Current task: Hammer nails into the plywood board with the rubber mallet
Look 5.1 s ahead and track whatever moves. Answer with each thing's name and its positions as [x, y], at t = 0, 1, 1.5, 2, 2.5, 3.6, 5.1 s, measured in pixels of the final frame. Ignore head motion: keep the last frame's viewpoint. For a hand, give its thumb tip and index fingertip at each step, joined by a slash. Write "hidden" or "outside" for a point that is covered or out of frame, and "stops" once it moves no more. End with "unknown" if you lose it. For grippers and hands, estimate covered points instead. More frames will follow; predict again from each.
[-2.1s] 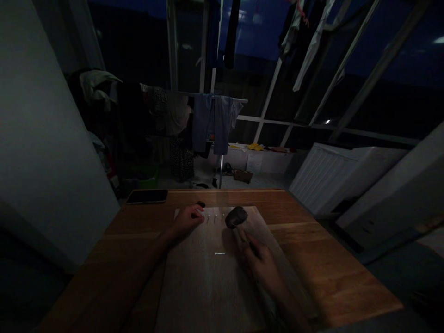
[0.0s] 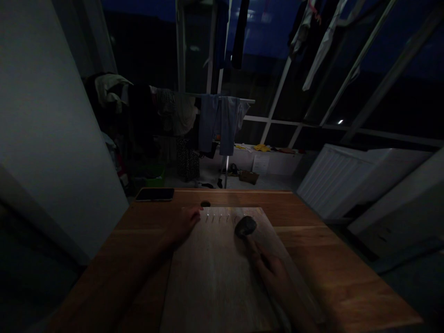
rubber mallet: [253, 247] [227, 235] [321, 261] [340, 261] [279, 259] [343, 258] [287, 266]
plywood board: [230, 266] [230, 266] [232, 264] [235, 264] [234, 263] [290, 250] [235, 262]
left hand: [198, 218]/[204, 214] [201, 220]/[202, 211] [189, 257]/[192, 237] [166, 321]/[189, 261] [163, 318]/[184, 259] [273, 293]/[267, 261] [220, 216]/[220, 212]
right hand: [253, 251]/[246, 243] [226, 236]/[221, 229] [316, 257]/[311, 261] [329, 251]/[325, 250] [276, 255]/[269, 243] [355, 272]/[336, 260] [248, 197]/[246, 204]

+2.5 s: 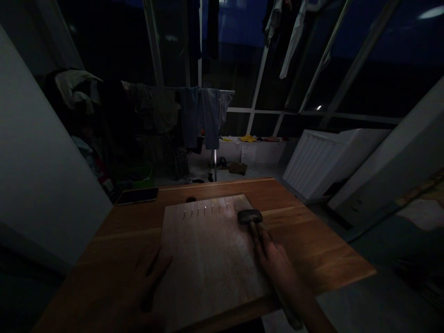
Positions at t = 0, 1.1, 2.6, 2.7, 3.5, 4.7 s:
rubber mallet: [259, 240] [315, 231] [266, 246] stops
plywood board: [216, 252] [270, 231] [220, 250] [220, 250] [220, 250] [213, 246]
left hand: [151, 314]/[169, 255] [255, 272]/[250, 244] [204, 209]/[205, 206] [204, 209]/[207, 210] [210, 210]/[209, 210] [185, 275]/[188, 262]
right hand: [257, 237]/[251, 228] [326, 242]/[311, 234] [231, 187]/[230, 195] [226, 196]/[227, 198] [218, 206]/[213, 209] [274, 261]/[264, 242]

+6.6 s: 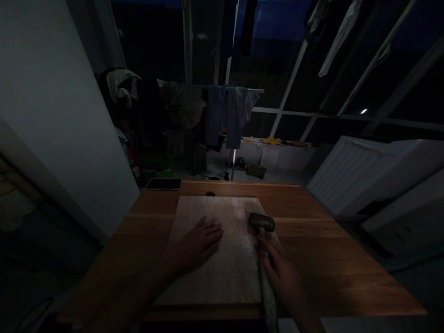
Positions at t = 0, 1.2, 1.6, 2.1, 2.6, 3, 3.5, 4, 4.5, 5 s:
rubber mallet: [264, 248] [214, 231] [245, 217] [258, 212] [255, 212] [254, 210] [254, 203] [249, 203] [244, 206] [241, 205]
plywood board: [219, 243] [185, 240] [195, 247] [201, 244] stops
small metal nail: hidden hidden hidden hidden hidden hidden [238, 215] [229, 204] [232, 207] [233, 205]
bunch of loose nails: hidden [181, 229] [199, 228] [222, 227] [226, 229] [229, 230] [225, 233] [220, 236] stops
left hand: [217, 246]/[226, 234] [183, 239]/[182, 216] [225, 244]/[226, 224] [220, 230]/[223, 229] [235, 252]/[239, 227] [228, 234]/[228, 230] [230, 224]/[234, 224] [227, 206]/[231, 205] [230, 210]/[232, 212] [232, 210]/[235, 214]
right hand: [264, 252]/[256, 238] [226, 235]/[224, 222] [238, 216]/[237, 215] [250, 213]/[248, 211] [245, 217]/[244, 213] [245, 217]/[244, 214] [249, 213]/[248, 211] [247, 211]/[244, 210] stops

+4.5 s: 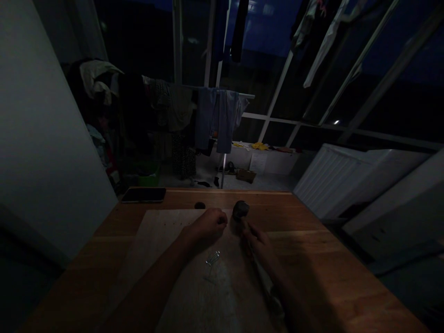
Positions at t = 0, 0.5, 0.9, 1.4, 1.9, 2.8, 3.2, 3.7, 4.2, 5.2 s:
small metal nail: hidden hidden hidden hidden hidden hidden hidden hidden [218, 251] [218, 218]
left hand: [223, 225]/[226, 227] [225, 225]/[229, 230] [228, 224]/[228, 229] [226, 223]/[228, 221] [226, 224]/[229, 220] [227, 224]/[230, 213] [226, 224]/[230, 212] [227, 225]/[230, 213] [212, 248]/[213, 245] [209, 226]/[218, 226]

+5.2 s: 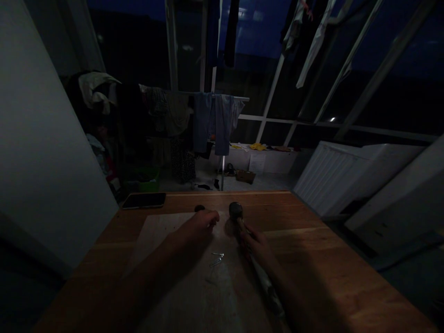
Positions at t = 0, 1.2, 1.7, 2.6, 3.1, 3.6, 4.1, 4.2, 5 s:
rubber mallet: [246, 240] [245, 236] [234, 240] [240, 238] [243, 238] [239, 230] [228, 237] stops
left hand: [209, 228]/[218, 227] [216, 225]/[216, 222] [216, 223]/[219, 221] [216, 227]/[219, 215] [228, 261]/[231, 260] [205, 222]/[209, 222] [205, 225]/[210, 224] [205, 224]/[210, 221] [211, 230]/[211, 224]
right hand: [239, 231]/[235, 223] [241, 231]/[234, 222] [229, 237]/[223, 225] [235, 232]/[230, 224] [236, 229]/[234, 224] [232, 222]/[228, 216] [223, 233]/[218, 222] [221, 233]/[216, 223] [226, 231]/[220, 224]

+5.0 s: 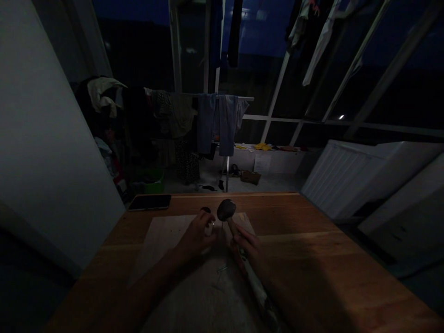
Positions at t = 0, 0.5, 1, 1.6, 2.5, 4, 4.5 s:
rubber mallet: [238, 240] [243, 238] [245, 236] [248, 236] [229, 238] [269, 261] [270, 271]
plywood board: [197, 272] [197, 272] [197, 272] [197, 272] [197, 272] [206, 268] [210, 264]
small metal nail: hidden hidden [228, 250] [206, 221] [201, 224] hidden hidden
left hand: [218, 233]/[218, 226] [228, 270]/[236, 265] [224, 245]/[231, 248] [205, 223]/[208, 218] [206, 227]/[208, 218] [221, 261]/[218, 221] [240, 255]/[239, 262]
right hand: [233, 234]/[227, 226] [237, 232]/[231, 226] [240, 227]/[235, 222] [242, 226]/[237, 220] [224, 231]/[218, 225] [260, 255]/[256, 245] [261, 265]/[256, 258]

